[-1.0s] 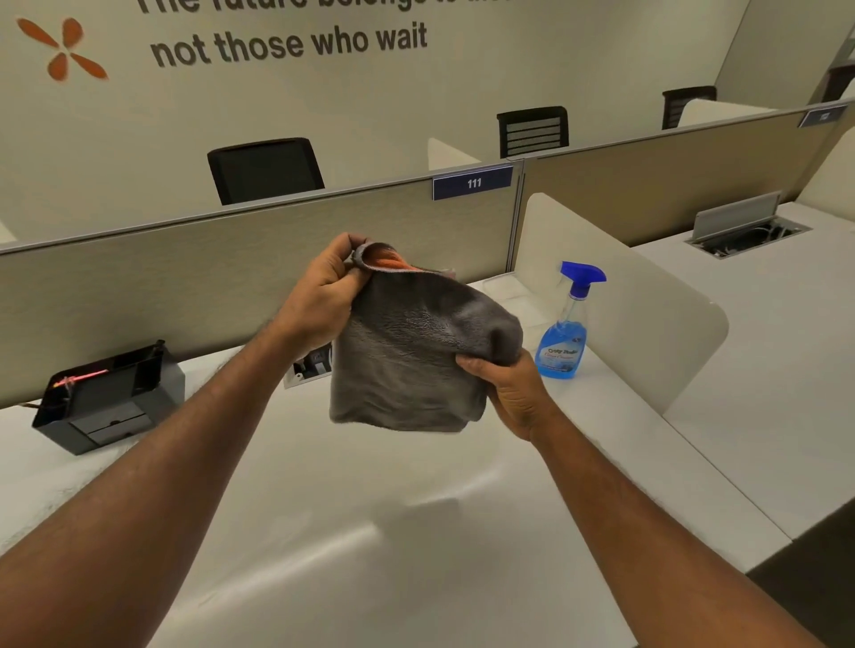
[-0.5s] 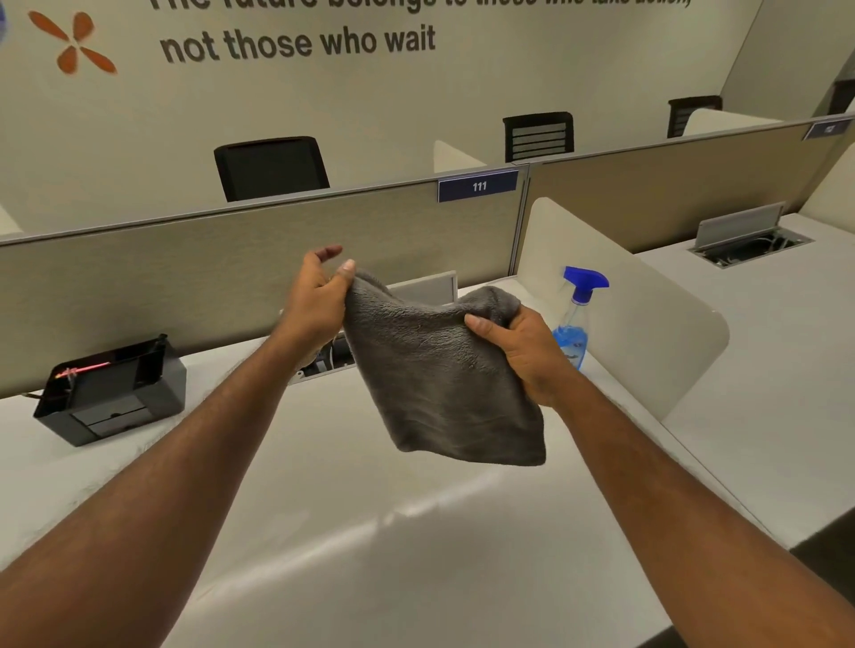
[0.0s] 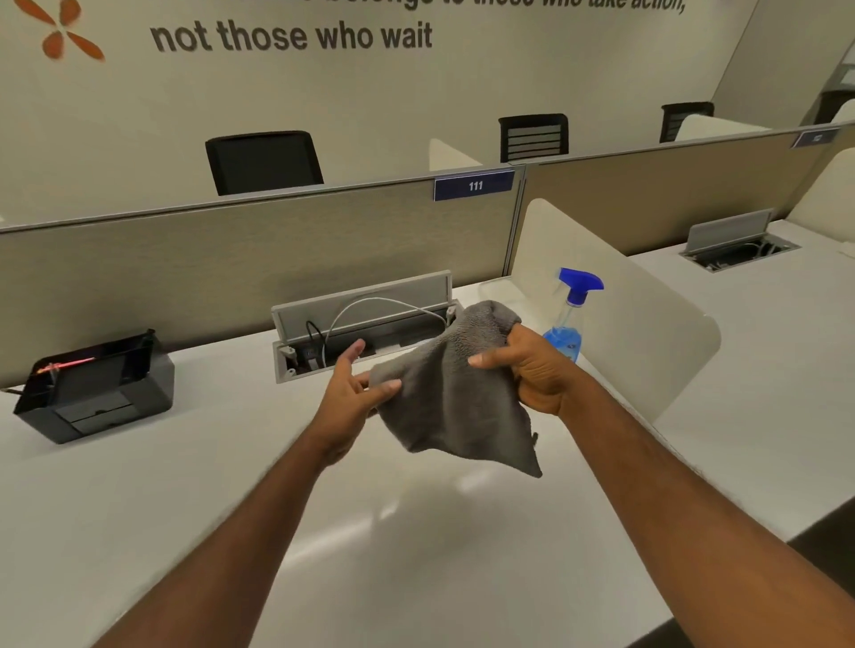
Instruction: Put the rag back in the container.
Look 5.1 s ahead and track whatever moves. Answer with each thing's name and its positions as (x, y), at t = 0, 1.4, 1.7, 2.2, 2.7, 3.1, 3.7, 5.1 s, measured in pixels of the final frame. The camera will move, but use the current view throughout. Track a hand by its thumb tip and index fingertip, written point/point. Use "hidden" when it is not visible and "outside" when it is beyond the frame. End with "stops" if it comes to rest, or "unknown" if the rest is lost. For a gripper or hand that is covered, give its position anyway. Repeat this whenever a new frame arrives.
gray cloth rag: (458, 391) (409, 349) (412, 365) (432, 415) (486, 302) (506, 243) (521, 290) (528, 306)
left hand: (408, 388)/(368, 346) (375, 315)/(365, 312) (366, 305)/(365, 313) (403, 402)/(394, 396) (443, 287)/(443, 266) (472, 229)/(455, 224) (506, 289)/(494, 264) (521, 314)/(517, 317)
right hand: (467, 356)/(467, 326) (470, 324)/(478, 316) (485, 322)/(483, 321) (482, 399)/(489, 391) (533, 279)/(539, 261) (540, 211)/(544, 198) (534, 278)/(537, 255) (547, 300)/(548, 296)

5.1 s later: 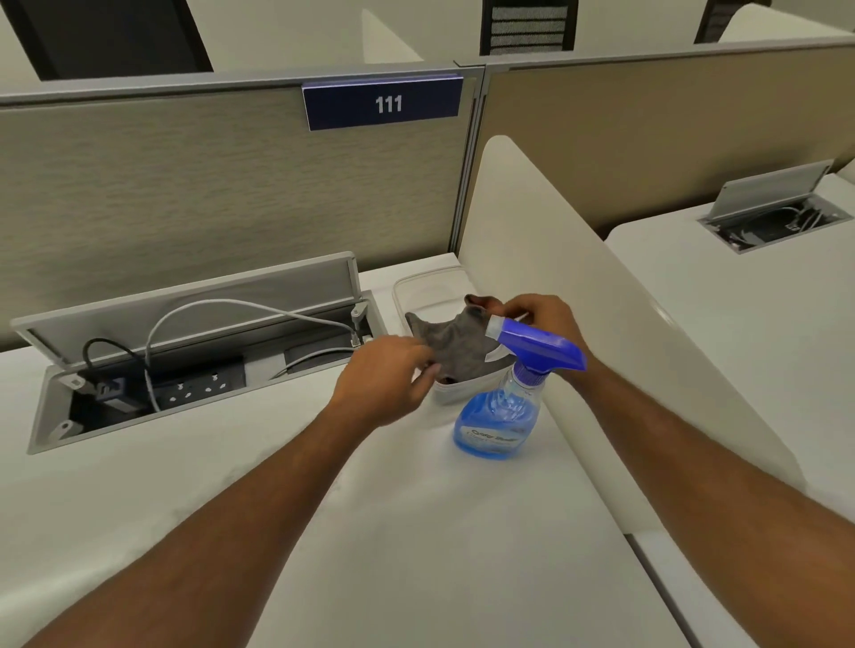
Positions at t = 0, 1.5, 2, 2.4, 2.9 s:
blue spray bottle: (508, 399) (512, 336) (478, 261) (458, 259) (451, 261)
left hand: (440, 363)/(437, 362) (326, 486)/(327, 465) (421, 369)/(395, 353) (447, 373)/(419, 353) (446, 380)/(419, 357)
right hand: (490, 336)/(495, 325) (494, 296)/(521, 281) (458, 225)/(482, 212) (440, 231)/(460, 222) (435, 237)/(454, 229)

